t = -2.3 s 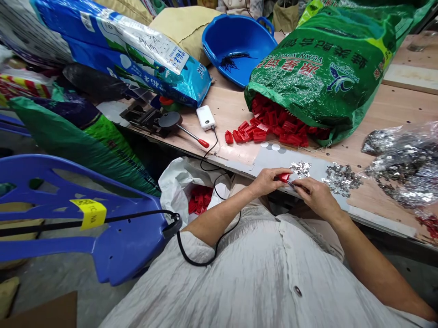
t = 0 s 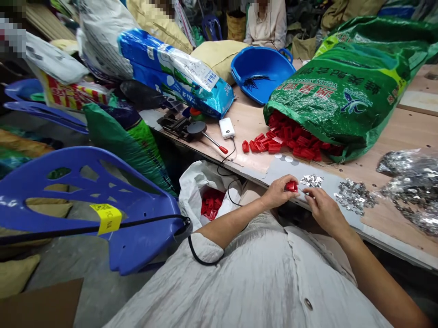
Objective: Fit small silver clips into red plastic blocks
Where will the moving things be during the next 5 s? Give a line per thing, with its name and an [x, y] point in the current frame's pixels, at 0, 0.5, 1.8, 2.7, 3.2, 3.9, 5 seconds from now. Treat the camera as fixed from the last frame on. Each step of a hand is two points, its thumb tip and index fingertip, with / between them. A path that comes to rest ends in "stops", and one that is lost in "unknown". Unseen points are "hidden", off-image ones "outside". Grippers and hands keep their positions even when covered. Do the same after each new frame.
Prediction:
red plastic block: [246, 147] [246, 147] [246, 147] [246, 147] [247, 146] [268, 177] [300, 193]
small yellow-handled metal pick: [305, 193] [305, 192] hidden hidden hidden hidden [358, 196]
left hand: [301, 196]/[299, 185] [293, 181]/[291, 186] [293, 184]/[295, 187] [231, 176]/[228, 170] [250, 153]/[248, 139] [265, 176]/[271, 172] [305, 198]/[300, 189]
right hand: [307, 196]/[303, 192] [303, 195]/[297, 184] [304, 192]/[298, 189] [314, 188]/[315, 189] [312, 189]/[313, 189] [318, 189]/[315, 189] [348, 196]/[350, 194]

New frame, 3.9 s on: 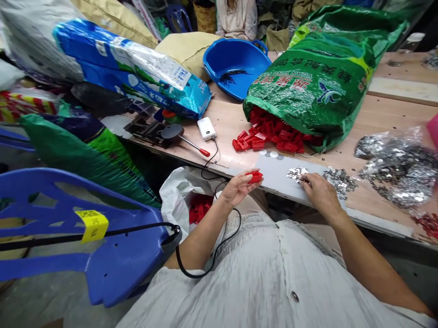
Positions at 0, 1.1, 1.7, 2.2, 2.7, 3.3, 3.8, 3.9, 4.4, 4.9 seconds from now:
red plastic block: [255, 177] [288, 188] [295, 189] [294, 190] [297, 199] [294, 201] [282, 188] [281, 188] [281, 186] [285, 190]
small yellow-handled metal pick: hidden [341, 182] [319, 191] [319, 189] [316, 192] [311, 197] [309, 183] [309, 182] [306, 177] [305, 184]
left hand: [251, 176]/[257, 170] [293, 194]/[287, 185] [301, 196]/[301, 184] [300, 197]/[300, 186] [304, 203]/[306, 196] [301, 212]/[298, 199] [289, 196]/[284, 185] [287, 195]/[283, 183] [289, 193]/[285, 180] [294, 196]/[289, 185]
right hand: [305, 181]/[302, 181] [332, 184]/[334, 182] [309, 190]/[305, 188] [310, 190]/[302, 187] [301, 194]/[306, 194] [302, 203]/[302, 198] [303, 184]/[302, 184] [302, 182]/[301, 183] [298, 182]/[297, 179] [293, 184]/[296, 187]

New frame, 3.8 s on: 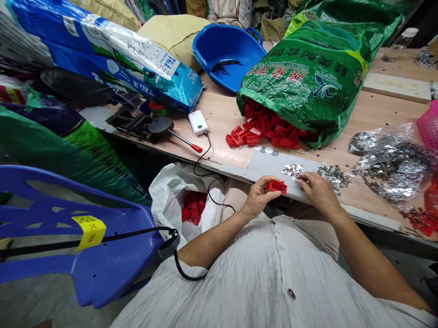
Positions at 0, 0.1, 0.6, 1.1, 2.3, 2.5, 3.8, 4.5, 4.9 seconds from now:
small yellow-handled metal pick: [304, 179] [303, 179] [300, 174] [300, 181] [296, 185] [294, 187] [290, 188] [294, 191] [293, 190]
left hand: [283, 194]/[279, 182] [282, 193]/[278, 180] [284, 191]/[280, 177] [289, 194]/[284, 182] [285, 188]/[284, 177] [283, 188]/[286, 176] [282, 190]/[285, 181] [280, 182]/[280, 186] [279, 182]/[284, 184]
right hand: [298, 181]/[297, 181] [297, 179]/[296, 179] [292, 178]/[292, 176] [288, 181]/[290, 184] [295, 186]/[289, 180] [292, 188]/[288, 184] [291, 188]/[286, 186] [292, 195]/[284, 184] [291, 194]/[284, 185]

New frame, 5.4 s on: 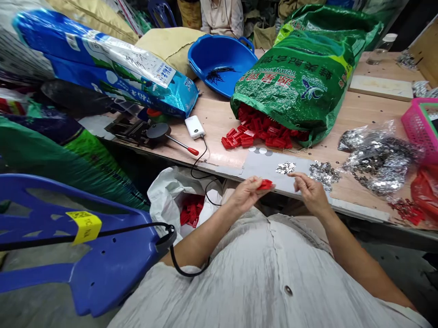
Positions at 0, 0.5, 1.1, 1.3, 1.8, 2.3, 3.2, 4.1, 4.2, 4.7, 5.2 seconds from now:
red plastic block: [265, 184] [181, 197] hidden hidden hidden hidden hidden hidden hidden hidden hidden
red plastic block: hidden hidden hidden hidden [279, 149] [281, 181] [282, 189] [285, 192] stops
small yellow-handled metal pick: hidden hidden hidden hidden hidden [309, 179] [300, 184] [300, 182] [300, 183] [306, 186] [304, 192]
left hand: [263, 181]/[258, 185] [195, 198]/[188, 191] [268, 153]/[275, 142] [278, 145]/[282, 143] [280, 151]/[278, 144] [280, 173]/[280, 178] [283, 179]/[282, 184] [288, 182]/[285, 183] [289, 183]/[285, 184] [294, 198]/[294, 186] [287, 197]/[288, 189]
right hand: [296, 180]/[289, 177] [310, 181]/[310, 181] [309, 179]/[309, 180] [310, 178]/[311, 179] [311, 176]/[311, 177] [297, 176]/[295, 176] [290, 184]/[287, 185] [289, 186]/[294, 186] [288, 187]/[294, 188] [293, 187]/[298, 187] [292, 195]/[292, 190]

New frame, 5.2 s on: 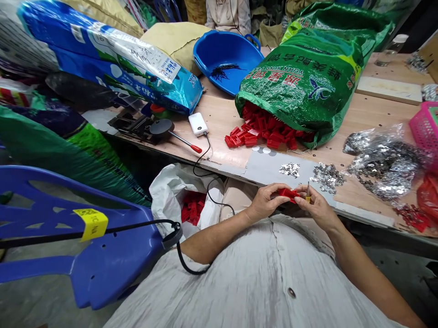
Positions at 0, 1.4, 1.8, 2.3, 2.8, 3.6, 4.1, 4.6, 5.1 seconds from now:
red plastic block: [289, 194] [278, 181] [278, 176] [280, 176] [279, 178] [278, 178] [276, 181] [280, 182] [281, 186]
small yellow-handled metal pick: [308, 194] hidden [305, 177] [301, 185] [300, 181] [288, 186] [286, 186] hidden hidden
left hand: [291, 199]/[292, 191] [281, 179]/[280, 171] [282, 175]/[282, 165] [286, 176]/[286, 163] [286, 187]/[285, 173] [283, 188]/[287, 177] [284, 189]/[284, 179] [278, 175]/[275, 180] [279, 176]/[280, 183]
right hand: [296, 197]/[296, 192] [299, 170]/[297, 168] [296, 176]/[294, 176] [291, 183]/[288, 184] [297, 185]/[291, 177] [290, 189]/[284, 188] [288, 187]/[284, 186] [289, 190]/[282, 178] [290, 187]/[283, 183]

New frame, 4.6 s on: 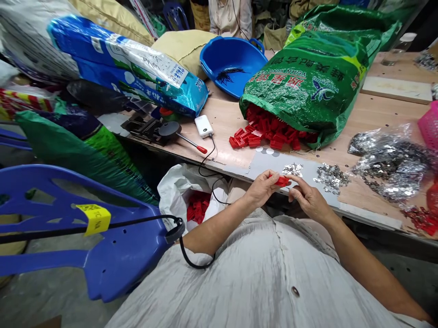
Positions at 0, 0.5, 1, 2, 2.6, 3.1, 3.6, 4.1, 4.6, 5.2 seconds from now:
red plastic block: [283, 181] [284, 185] [213, 180] hidden hidden hidden hidden hidden hidden hidden
red plastic block: hidden hidden hidden hidden [281, 144] [285, 168] [285, 174] [283, 186] [284, 189] [286, 190]
small yellow-handled metal pick: hidden hidden hidden hidden hidden hidden [310, 178] [304, 184] [303, 188] [307, 180]
left hand: [280, 174]/[277, 180] [281, 176]/[282, 182] [219, 178]/[214, 171] [272, 143]/[277, 134] [278, 145]/[281, 142] [289, 178]/[290, 167] [283, 165]/[287, 170] [285, 169]/[288, 180] [289, 172]/[288, 184] [290, 171]/[289, 183]
right hand: [291, 190]/[284, 177] [293, 186]/[285, 182] [326, 181]/[325, 180] [315, 189]/[314, 187] [318, 186]/[316, 184] [312, 179]/[311, 178] [297, 179]/[297, 179] [295, 183]/[292, 184] [295, 185]/[289, 188] [298, 183]/[296, 183]

